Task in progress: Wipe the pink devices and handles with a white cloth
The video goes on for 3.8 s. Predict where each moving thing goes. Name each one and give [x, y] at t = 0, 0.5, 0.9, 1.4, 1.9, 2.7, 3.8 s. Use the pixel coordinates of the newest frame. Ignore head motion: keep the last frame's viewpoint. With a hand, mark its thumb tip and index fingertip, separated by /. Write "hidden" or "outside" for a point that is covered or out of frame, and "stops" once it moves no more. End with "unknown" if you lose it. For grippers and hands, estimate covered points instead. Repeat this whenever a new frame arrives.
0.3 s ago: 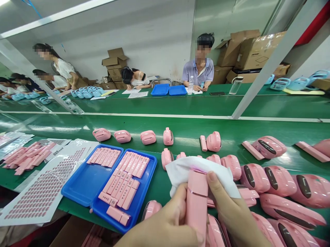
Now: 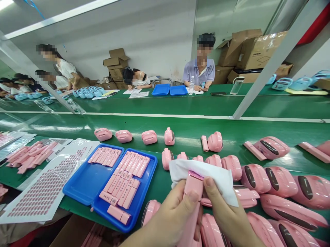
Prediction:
white cloth: [206, 175] [214, 175] [210, 173] [208, 172] [221, 167] [210, 165] [228, 175]
pink stick-shaped microphone: [191, 206] [200, 199] [205, 210] [208, 214] [216, 201] [206, 205] [179, 188]
left hand: [196, 189]/[205, 186] [205, 211]/[194, 174] [202, 201]/[208, 193] [200, 197]/[204, 198] [170, 191]/[162, 204] [195, 180]/[205, 180] [175, 166]/[191, 180]
right hand: [205, 176]/[195, 170] [219, 174]/[211, 163] [212, 176]/[206, 164] [220, 177]/[207, 172] [227, 169]/[227, 154] [210, 168]/[208, 156] [232, 171]/[224, 165]

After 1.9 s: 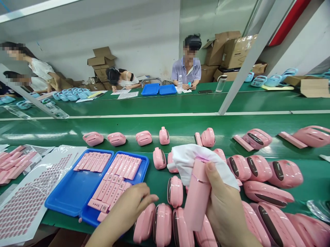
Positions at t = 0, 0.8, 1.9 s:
white cloth: [202, 161] [193, 160] [212, 168]
pink stick-shaped microphone: [198, 194] [189, 199] [163, 186]
left hand: [158, 191]/[150, 204] [179, 177]/[189, 175] [159, 165]/[175, 177]
right hand: [206, 163]/[208, 149] [191, 164]/[192, 152] [214, 164]/[209, 159]

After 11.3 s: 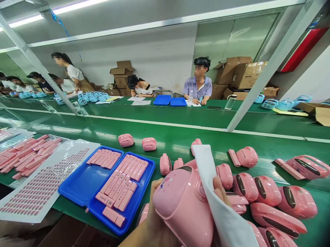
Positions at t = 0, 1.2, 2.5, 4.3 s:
white cloth: [222, 206] hidden [176, 170] [172, 143]
pink speaker with handle: [183, 206] [193, 198] [172, 190] [159, 143]

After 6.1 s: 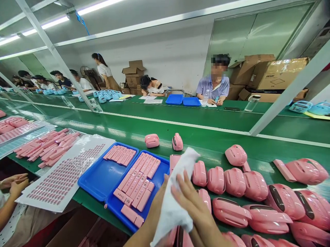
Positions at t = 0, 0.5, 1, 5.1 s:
white cloth: [175, 196] [202, 183] [222, 174] hidden
pink stick-shaped microphone: hidden [189, 191] [186, 188] [183, 147]
pink speaker with handle: [152, 141] [152, 141] [152, 141] [184, 170]

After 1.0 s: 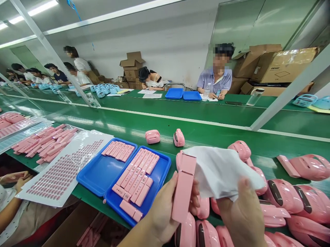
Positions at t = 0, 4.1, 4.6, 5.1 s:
white cloth: [222, 172] hidden hidden [174, 179]
pink stick-shaped microphone: [184, 187] [181, 143] stops
pink speaker with handle: [153, 137] [179, 167] [178, 181] hidden
left hand: [179, 170]/[196, 187] [192, 195]/[175, 152] [189, 231]/[174, 160] unknown

